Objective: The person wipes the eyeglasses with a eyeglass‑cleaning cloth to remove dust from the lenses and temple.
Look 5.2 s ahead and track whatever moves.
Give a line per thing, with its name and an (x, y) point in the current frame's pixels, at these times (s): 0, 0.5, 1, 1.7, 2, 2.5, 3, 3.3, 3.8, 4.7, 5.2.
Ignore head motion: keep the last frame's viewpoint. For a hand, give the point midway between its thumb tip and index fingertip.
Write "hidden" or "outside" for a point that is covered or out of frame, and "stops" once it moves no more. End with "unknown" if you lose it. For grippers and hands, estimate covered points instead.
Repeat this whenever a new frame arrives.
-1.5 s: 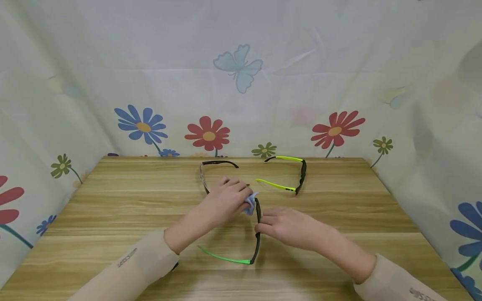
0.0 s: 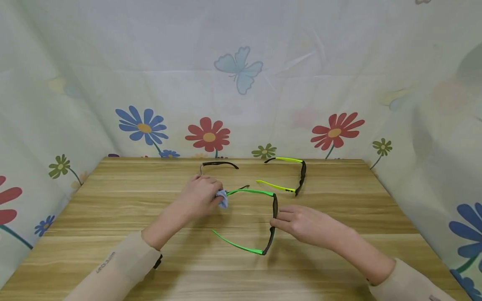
light blue cleaning cloth: (222, 198) (232, 200) (242, 205) (249, 209) (245, 207) (234, 202) (216, 199) (216, 200) (216, 201) (222, 213) (223, 216)
sunglasses with green temples: (265, 222) (259, 228) (252, 234) (247, 239) (248, 235) (253, 229) (264, 216) (270, 205) (274, 192) (270, 183) (269, 181)
left hand: (227, 195) (237, 195) (247, 201) (253, 205) (249, 201) (239, 197) (221, 195) (220, 197) (220, 198) (226, 208) (228, 211)
right hand: (280, 221) (274, 225) (267, 229) (261, 233) (262, 231) (266, 225) (280, 215) (285, 207) (287, 196) (281, 184) (279, 182)

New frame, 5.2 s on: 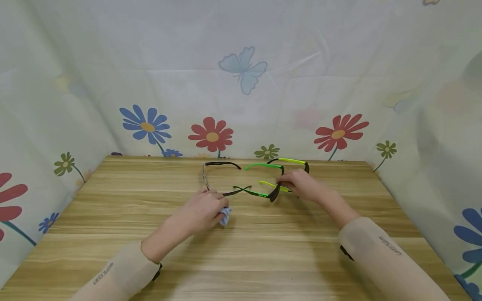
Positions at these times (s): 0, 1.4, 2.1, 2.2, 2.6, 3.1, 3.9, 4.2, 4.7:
light blue cleaning cloth: (225, 216) (225, 220) (225, 222) (225, 222) (225, 224) (224, 225) (226, 226) stops
sunglasses with green temples: (271, 181) (266, 176) (265, 172) stops
clear-framed sunglasses with blue lenses: (213, 178) (213, 178) (213, 178) (214, 178) (213, 178) (212, 180) (204, 189) (206, 187) (208, 187)
left hand: (230, 211) (231, 214) (229, 216) (229, 217) (229, 218) (229, 219) (230, 221) stops
right hand: (281, 183) (272, 179) (244, 192) (240, 193) (234, 196) (232, 199) (231, 194) (231, 190) (235, 185)

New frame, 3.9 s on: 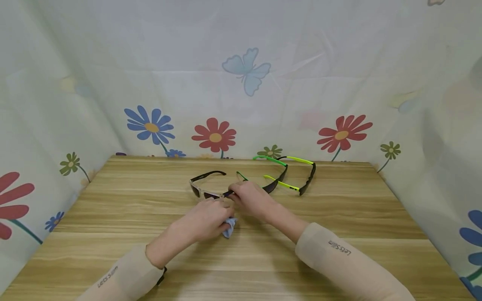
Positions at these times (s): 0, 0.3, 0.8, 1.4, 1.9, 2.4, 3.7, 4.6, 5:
light blue cleaning cloth: (229, 227) (230, 228) (231, 227) (234, 223) (234, 209) (228, 191) (234, 194) stops
clear-framed sunglasses with blue lenses: (209, 189) (210, 187) (213, 187) (224, 182) (232, 185) (237, 189) (239, 189) stops
left hand: (233, 221) (235, 221) (236, 221) (239, 220) (239, 206) (233, 189) (240, 193) stops
right hand: (234, 194) (234, 191) (239, 186) (251, 181) (256, 185) (256, 189) (258, 192) stops

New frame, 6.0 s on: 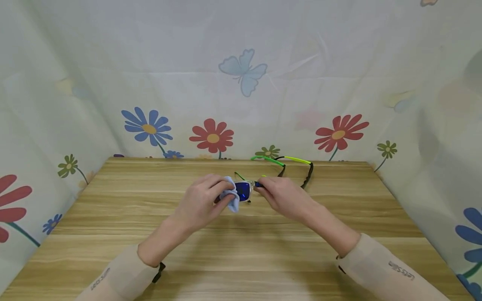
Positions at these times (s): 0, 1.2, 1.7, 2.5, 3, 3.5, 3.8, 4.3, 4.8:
light blue cleaning cloth: (231, 195) (242, 198) (236, 195) (228, 190) (225, 189) (220, 190) (222, 190) stops
clear-framed sunglasses with blue lenses: (240, 191) (249, 190) (245, 188) (244, 185) (244, 184) (245, 182) (243, 183) stops
left hand: (239, 193) (250, 198) (244, 196) (236, 189) (232, 187) (228, 187) (230, 187) stops
right hand: (261, 191) (260, 193) (266, 188) (272, 184) (274, 184) (277, 183) (275, 184) (269, 188) (270, 185)

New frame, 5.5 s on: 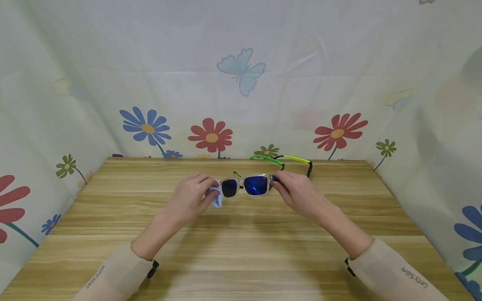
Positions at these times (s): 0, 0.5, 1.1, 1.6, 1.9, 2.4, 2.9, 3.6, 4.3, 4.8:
light blue cleaning cloth: (215, 195) (221, 191) (230, 199) (230, 209) (232, 212) (233, 212) (232, 211) (233, 213) stops
clear-framed sunglasses with blue lenses: (243, 186) (242, 193) (244, 200) (244, 205) (244, 206) (243, 203) (240, 201) (240, 201) (237, 202) (234, 203)
left hand: (223, 190) (228, 186) (238, 194) (241, 203) (240, 207) (240, 206) (238, 204) (237, 206) (243, 205) (243, 206)
right hand: (273, 183) (271, 187) (269, 193) (269, 194) (267, 193) (267, 188) (268, 192) (263, 196) (260, 200) (257, 202)

